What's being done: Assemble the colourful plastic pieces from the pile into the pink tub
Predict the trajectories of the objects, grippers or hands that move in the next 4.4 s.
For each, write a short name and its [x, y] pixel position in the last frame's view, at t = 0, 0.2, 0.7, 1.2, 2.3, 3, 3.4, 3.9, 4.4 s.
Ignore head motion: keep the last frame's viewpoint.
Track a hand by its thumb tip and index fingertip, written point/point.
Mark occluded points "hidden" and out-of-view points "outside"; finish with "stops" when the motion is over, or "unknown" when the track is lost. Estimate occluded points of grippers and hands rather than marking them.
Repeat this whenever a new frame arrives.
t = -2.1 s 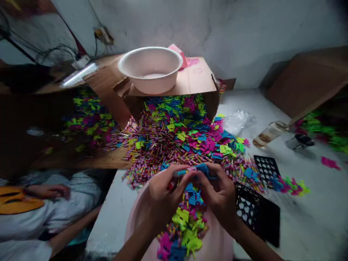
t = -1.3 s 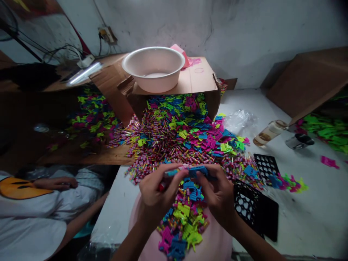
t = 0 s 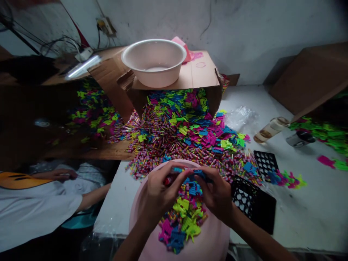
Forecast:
blue plastic toy piece: [198, 173] [198, 170] [198, 175] [195, 180] [196, 177] [202, 180] [204, 181] [203, 184] [200, 190]
left hand: [188, 172]/[189, 172] [187, 174]/[188, 169] [187, 174]/[188, 174] [188, 172]/[185, 177] [177, 129]/[172, 134] [188, 179]/[194, 175] [190, 184]/[197, 175] [188, 185]/[195, 176] [180, 194]/[192, 182]
right hand: [197, 179]/[195, 172] [197, 175]/[196, 169] [196, 182]/[191, 173] [194, 182]/[191, 177] [195, 172]/[196, 173] [195, 185]/[197, 182] [195, 187]/[197, 184] [194, 189]/[195, 185] [192, 191]/[195, 194]

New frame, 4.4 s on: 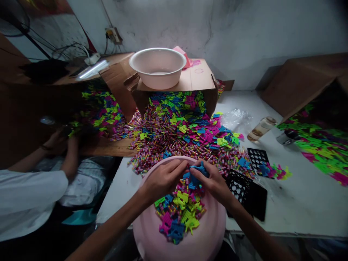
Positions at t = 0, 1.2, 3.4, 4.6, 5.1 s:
black perforated tray with toys: [259, 162] [259, 162] [264, 163] [189, 197] [192, 209]
blue plastic toy piece: [198, 170] [194, 178] [141, 164] [164, 193] [178, 191]
left hand: [181, 175]/[191, 164] [196, 189]/[186, 182] [154, 165]/[157, 164] [176, 194]/[177, 194] [186, 195]/[186, 193]
right hand: [192, 170]/[194, 173] [190, 171]/[192, 178] [260, 165]/[278, 166] [196, 222]/[201, 208] [205, 218]/[203, 212]

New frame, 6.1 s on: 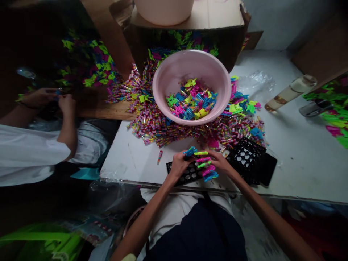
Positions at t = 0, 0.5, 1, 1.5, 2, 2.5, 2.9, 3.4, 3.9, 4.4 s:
blue plastic toy piece: [189, 152] [183, 156] [183, 161] [190, 156] [195, 150] [195, 150] [195, 150] [195, 150] [195, 150] hidden
pink plastic toy piece: hidden hidden hidden hidden hidden [177, 109] [177, 126] [184, 141] [188, 153] [192, 151]
left hand: [196, 158]/[194, 158] [189, 158]/[189, 157] [186, 162]/[189, 161] [189, 160]/[188, 163] [184, 123]/[185, 124] [183, 89]/[181, 95] [167, 134]/[175, 134] [183, 156]/[185, 154] [191, 155]/[192, 154] [191, 155]/[192, 154]
right hand: [207, 159]/[200, 153] [202, 160]/[195, 156] [201, 161]/[194, 158] [201, 161]/[195, 157] [208, 158]/[201, 152] [217, 153]/[213, 149] [196, 143]/[195, 144] [195, 148]/[197, 153] [196, 147]/[198, 153] [196, 148]/[195, 152]

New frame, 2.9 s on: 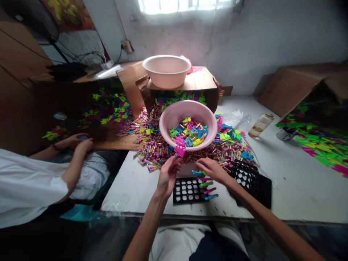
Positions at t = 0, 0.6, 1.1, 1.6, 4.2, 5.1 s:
black perforated tray with toys: [190, 190] [190, 190] [190, 190] [190, 190] [137, 176] [138, 175]
pink plastic toy piece: [180, 150] [186, 164] [191, 176] [194, 175] hidden hidden
left hand: [173, 157]/[179, 157] [187, 177]/[188, 176] [194, 178]/[194, 177] [193, 179]/[195, 178] [132, 173]/[136, 175] [142, 175]/[129, 176]
right hand: [197, 165]/[196, 167] [197, 172]/[199, 176] [197, 170]/[200, 176] [197, 171]/[197, 176] [196, 205]/[191, 199] [195, 198]/[190, 195]

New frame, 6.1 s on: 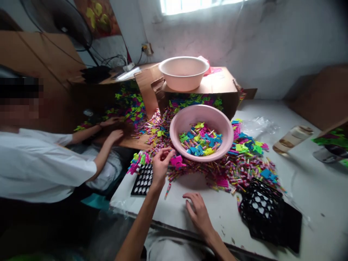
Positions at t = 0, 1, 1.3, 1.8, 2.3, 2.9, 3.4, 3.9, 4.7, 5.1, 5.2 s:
pink plastic toy piece: [177, 162] [148, 187] [150, 186] [152, 183] [151, 180] [150, 177] [146, 163] stops
yellow plastic toy piece: hidden hidden hidden hidden hidden hidden hidden hidden [208, 151] [210, 147] [202, 160]
left hand: [171, 151]/[170, 151] [152, 187]/[152, 184] [154, 185]/[155, 181] [153, 186]/[155, 180] [155, 180]/[153, 179] [155, 181]/[152, 181] [148, 177]/[140, 174] [151, 182]/[144, 181] [169, 174]/[167, 178] [173, 178]/[171, 173] [183, 181]/[182, 175]
right hand: [188, 203]/[182, 199] [161, 190]/[157, 187] [162, 190]/[158, 187] [157, 184]/[154, 182] [157, 183]/[154, 182] [165, 183]/[160, 181] [204, 205]/[199, 201] [205, 211]/[202, 207] [209, 143]/[208, 140] [214, 149]/[213, 147] [206, 163]/[205, 159]

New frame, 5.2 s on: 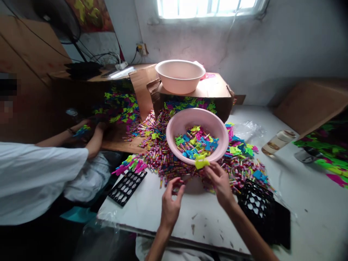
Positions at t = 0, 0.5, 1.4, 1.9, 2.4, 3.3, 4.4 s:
black perforated tray with toys: [127, 186] [127, 186] [136, 203] [135, 207] [135, 207] [135, 207] [162, 204]
yellow plastic toy piece: [202, 163] [157, 191] [134, 200] [143, 201] [143, 199] [150, 197] [172, 190]
left hand: [182, 186]/[180, 179] [167, 200]/[167, 198] [142, 195]/[141, 191] [150, 200]/[151, 195] [148, 201]/[149, 198] [149, 203]/[152, 193] [170, 198]/[173, 192]
right hand: [206, 166]/[204, 162] [162, 194]/[158, 195] [149, 196]/[152, 184] [159, 191]/[160, 189] [156, 191]/[156, 191] [152, 191]/[151, 189] [189, 149]/[193, 150]

